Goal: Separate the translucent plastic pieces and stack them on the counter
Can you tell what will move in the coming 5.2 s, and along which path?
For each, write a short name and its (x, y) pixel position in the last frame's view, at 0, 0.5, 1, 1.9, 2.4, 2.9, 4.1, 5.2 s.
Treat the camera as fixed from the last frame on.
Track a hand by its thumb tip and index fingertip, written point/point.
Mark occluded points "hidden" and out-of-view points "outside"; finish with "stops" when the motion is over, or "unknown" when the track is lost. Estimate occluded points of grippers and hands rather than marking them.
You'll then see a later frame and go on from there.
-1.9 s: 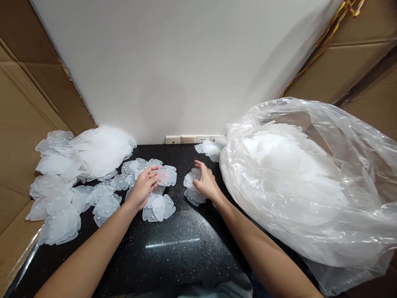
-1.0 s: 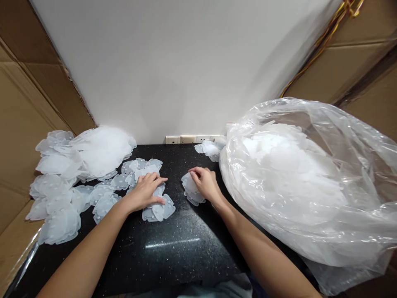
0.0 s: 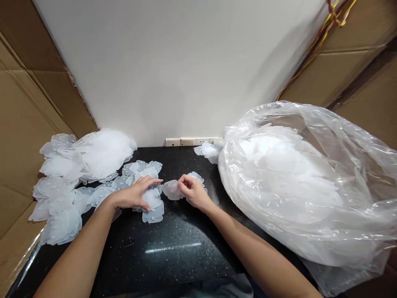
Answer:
translucent plastic piece: (172, 190) (177, 183) (178, 180) (178, 181) (179, 181) (191, 183) hidden hidden
bunch of translucent plastic pieces: (153, 205) (149, 206) (147, 188) (147, 191) (147, 191) (147, 192) (147, 192) (148, 195)
translucent plastic piece: hidden hidden hidden hidden hidden (165, 181) (179, 176) (177, 182)
left hand: (152, 209)/(163, 182) (156, 204)/(154, 201) (161, 180)/(158, 176) (162, 180)/(161, 175) (161, 181)/(161, 176) (163, 181)/(161, 177) (163, 180)/(155, 177) (164, 180)/(155, 181)
right hand: (175, 185)/(179, 190) (184, 172)/(184, 178) (182, 180)/(183, 173) (187, 188)/(180, 170) (189, 188)/(180, 170) (198, 178)/(192, 173) (193, 163)/(184, 172) (183, 175)/(184, 179)

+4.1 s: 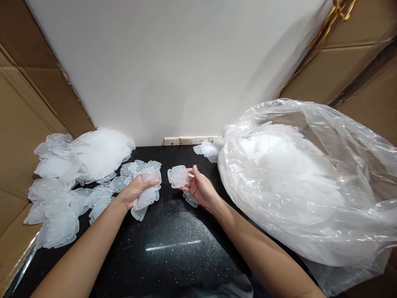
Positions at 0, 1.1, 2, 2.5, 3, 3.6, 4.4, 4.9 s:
bunch of translucent plastic pieces: (146, 194) (147, 196) (152, 207) (150, 202) (150, 200) (148, 197) (151, 197) (152, 200)
translucent plastic piece: hidden hidden (167, 185) (172, 178) (175, 179) (180, 178) (189, 184) hidden
left hand: (162, 180)/(154, 177) (163, 181)/(154, 181) (172, 192)/(170, 186) (166, 183)/(162, 183) (165, 180)/(163, 184) (159, 170)/(157, 181) (160, 170)/(158, 181) (163, 173)/(159, 181)
right hand: (192, 163)/(184, 172) (182, 175)/(184, 179) (175, 184)/(181, 181) (182, 177)/(184, 175) (181, 177)/(183, 179) (196, 163)/(184, 171) (191, 178)/(189, 172) (173, 187)/(175, 179)

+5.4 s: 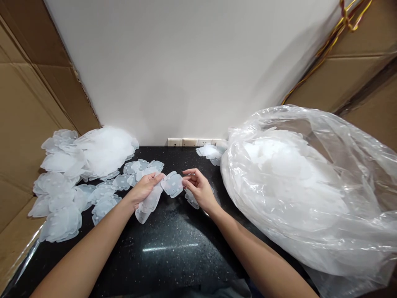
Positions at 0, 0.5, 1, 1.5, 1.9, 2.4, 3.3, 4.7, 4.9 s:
translucent plastic piece: (172, 184) (173, 184) (181, 174) (193, 184) hidden hidden hidden hidden hidden
translucent plastic piece: hidden hidden (163, 184) (171, 184) (172, 183) (174, 183) (183, 176) (186, 184) (187, 182)
left hand: (167, 174)/(164, 181) (167, 177)/(165, 179) (166, 176)/(163, 179) (169, 179)/(166, 178) (168, 180)/(169, 177) (170, 180)/(172, 177) (166, 177)/(158, 177) (159, 180)/(159, 182) (159, 198)/(158, 191)
right hand: (182, 181)/(184, 175) (186, 183)/(181, 177) (188, 174)/(184, 176) (198, 178)/(193, 171) (184, 188)/(177, 169) (185, 183)/(180, 183) (191, 173)/(189, 169) (188, 180)/(196, 182) (190, 179)/(198, 180)

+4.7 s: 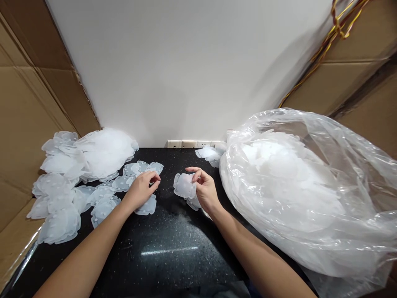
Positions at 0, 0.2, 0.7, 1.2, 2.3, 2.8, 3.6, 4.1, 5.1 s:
bunch of translucent plastic pieces: (146, 205) (147, 206) (154, 202) (168, 186) (180, 189) (191, 187) hidden hidden hidden
small bunch of translucent plastic pieces: (152, 168) (152, 168) (152, 168) (152, 168) (152, 172) (154, 175) (159, 180) stops
translucent plastic piece: hidden hidden hidden hidden hidden hidden (177, 181) (177, 182) (183, 177)
left hand: (158, 182)/(158, 184) (159, 200)/(157, 193) (163, 191)/(157, 191) (166, 181)/(163, 177) (152, 181)/(154, 177) (157, 179)/(153, 178) (166, 176)/(161, 175) (165, 176)/(160, 174) (157, 171)/(165, 176)
right hand: (187, 182)/(195, 183) (189, 180)/(198, 181) (188, 179)/(193, 178) (193, 178)/(191, 174) (185, 180)/(187, 182) (194, 175)/(192, 176) (189, 187)/(180, 187) (189, 185)/(185, 187) (186, 178)/(189, 175)

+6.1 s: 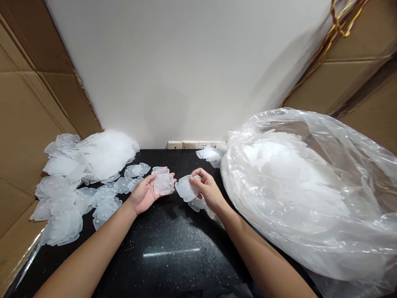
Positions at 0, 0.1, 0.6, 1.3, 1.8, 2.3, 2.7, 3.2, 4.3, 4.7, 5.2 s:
small bunch of translucent plastic pieces: (163, 180) (163, 182) (164, 178) (161, 179) (162, 179) (164, 178) (167, 180) (173, 180) (178, 184) (192, 186) hidden
translucent plastic piece: (187, 188) (194, 175) (199, 154) stops
translucent plastic piece: (164, 185) (165, 186) (169, 189) (182, 180) (183, 180) (185, 180) (190, 187) hidden hidden hidden hidden
small bunch of translucent plastic pieces: (131, 177) (131, 177) (131, 177) (131, 177) (131, 177) (131, 177) (131, 177) (131, 177) (154, 179) (160, 185) (164, 191)
left hand: (158, 174)/(167, 168) (157, 174)/(167, 168) (157, 171)/(171, 169) (155, 171)/(166, 170) (159, 176)/(159, 170) (153, 171)/(161, 167) (153, 168)/(165, 167) (159, 169)/(169, 171) (153, 171)/(151, 174) (165, 175)/(162, 181) (170, 178)/(167, 185)
right hand: (190, 175)/(194, 176) (199, 169)/(202, 169) (175, 199)/(172, 183) (197, 168)/(188, 174) (199, 166)/(189, 173) (195, 171)/(191, 175) (198, 180)/(192, 172) (180, 188)/(179, 189) (190, 174)/(186, 177) (197, 178)/(193, 174) (188, 194)/(177, 174)

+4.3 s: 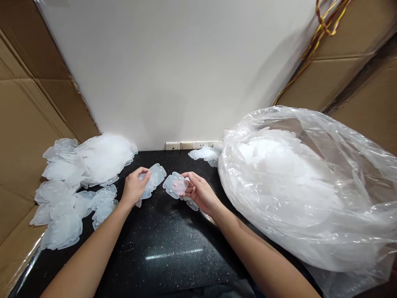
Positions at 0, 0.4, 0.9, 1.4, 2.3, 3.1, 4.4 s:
small bunch of translucent plastic pieces: (176, 185) (190, 186) hidden hidden hidden hidden hidden
small bunch of translucent plastic pieces: (152, 180) (158, 187) (161, 192) (158, 193) (155, 188) (151, 201) (140, 190)
translucent plastic piece: hidden hidden (172, 186) (174, 186) (189, 181) hidden hidden
translucent plastic piece: hidden hidden hidden hidden (164, 183) (174, 184) hidden
translucent plastic piece: hidden hidden hidden hidden hidden (153, 197) (173, 188)
left hand: (151, 172)/(150, 176) (163, 176)/(160, 182) (167, 179)/(165, 186) (165, 176)/(167, 184) (160, 179)/(163, 174) (160, 175)/(166, 179) (138, 177)/(145, 177)
right hand: (187, 174)/(183, 178) (194, 178)/(191, 175) (186, 194)/(174, 175) (185, 188)/(177, 178) (194, 178)/(188, 172) (179, 185)/(178, 187) (180, 182)/(175, 188)

